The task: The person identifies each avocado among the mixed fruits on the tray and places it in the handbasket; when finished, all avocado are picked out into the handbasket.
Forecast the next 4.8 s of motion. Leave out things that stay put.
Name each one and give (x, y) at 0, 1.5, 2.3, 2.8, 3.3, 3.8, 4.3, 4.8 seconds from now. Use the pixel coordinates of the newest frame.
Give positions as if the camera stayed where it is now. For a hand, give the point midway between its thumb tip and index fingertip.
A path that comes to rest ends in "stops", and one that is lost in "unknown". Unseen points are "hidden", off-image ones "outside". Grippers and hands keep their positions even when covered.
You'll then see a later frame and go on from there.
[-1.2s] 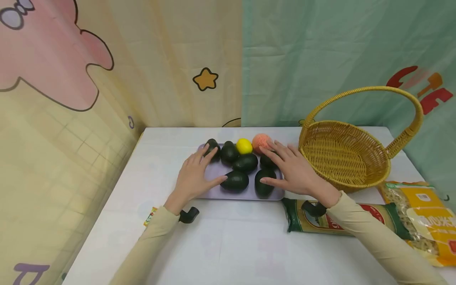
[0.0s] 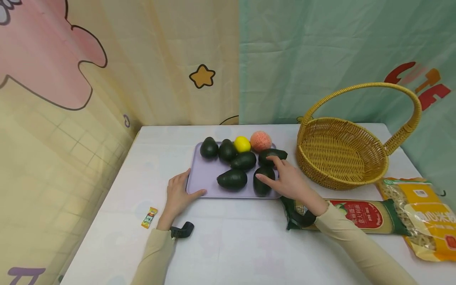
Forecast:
dark green avocado: (263, 181) (264, 180) (269, 167) (276, 158) (294, 146) (323, 137) (339, 131) (337, 128)
right hand: (261, 168) (258, 174) (263, 161) (272, 149) (292, 137) (324, 129) (341, 123) (334, 120)

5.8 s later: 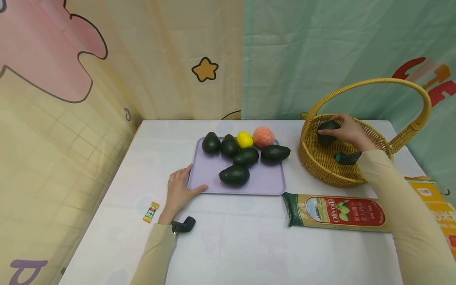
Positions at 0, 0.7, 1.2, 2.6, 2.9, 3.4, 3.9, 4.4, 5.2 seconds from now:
right hand: (326, 125) (324, 127) (327, 124) (334, 126) (336, 123) (343, 119) (337, 121) (301, 134) (270, 144)

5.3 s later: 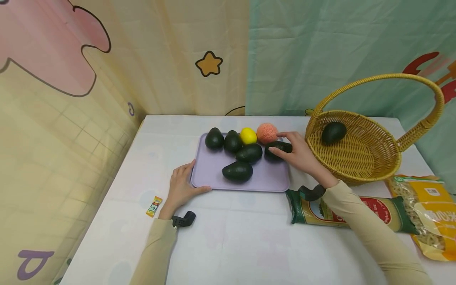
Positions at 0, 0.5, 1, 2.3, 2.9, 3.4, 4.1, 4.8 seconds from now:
dark green avocado: (278, 151) (278, 150) (278, 150) (278, 153) (277, 155) (279, 153) (282, 144) (296, 136)
right hand: (273, 142) (273, 145) (274, 147) (274, 150) (274, 153) (276, 151) (280, 142) (296, 132)

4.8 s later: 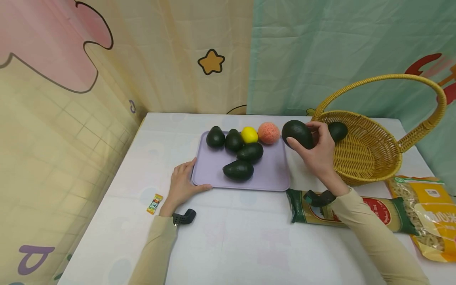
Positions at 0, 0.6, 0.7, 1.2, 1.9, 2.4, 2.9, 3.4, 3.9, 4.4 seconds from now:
dark green avocado: (298, 135) (329, 126) (337, 125) (364, 121) (365, 133) (363, 138) stops
right hand: (298, 131) (330, 122) (339, 121) (367, 117) (369, 132) (367, 136) (361, 140) (361, 141) (364, 138) (365, 135)

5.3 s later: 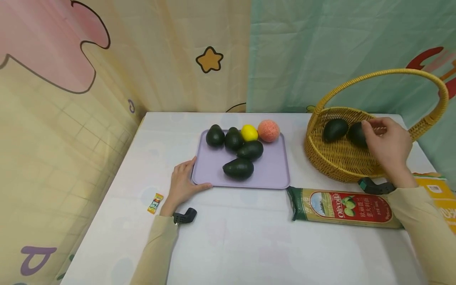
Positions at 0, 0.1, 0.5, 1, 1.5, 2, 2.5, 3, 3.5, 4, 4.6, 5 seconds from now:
right hand: (369, 122) (366, 123) (328, 132) (273, 151) (245, 163) (237, 169) (236, 171) (236, 171) (236, 173) (239, 174) (242, 172) (244, 167)

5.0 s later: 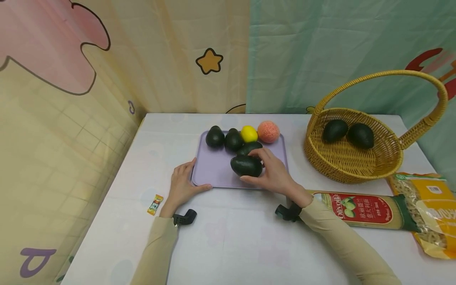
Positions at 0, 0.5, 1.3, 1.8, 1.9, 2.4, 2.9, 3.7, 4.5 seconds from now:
dark green avocado: (247, 166) (254, 156) (294, 137) (331, 129) (337, 127) (344, 124) (333, 124) (325, 128) (324, 132)
right hand: (244, 168) (253, 158) (296, 136) (334, 130) (339, 129) (346, 123) (330, 122) (319, 127) (321, 126)

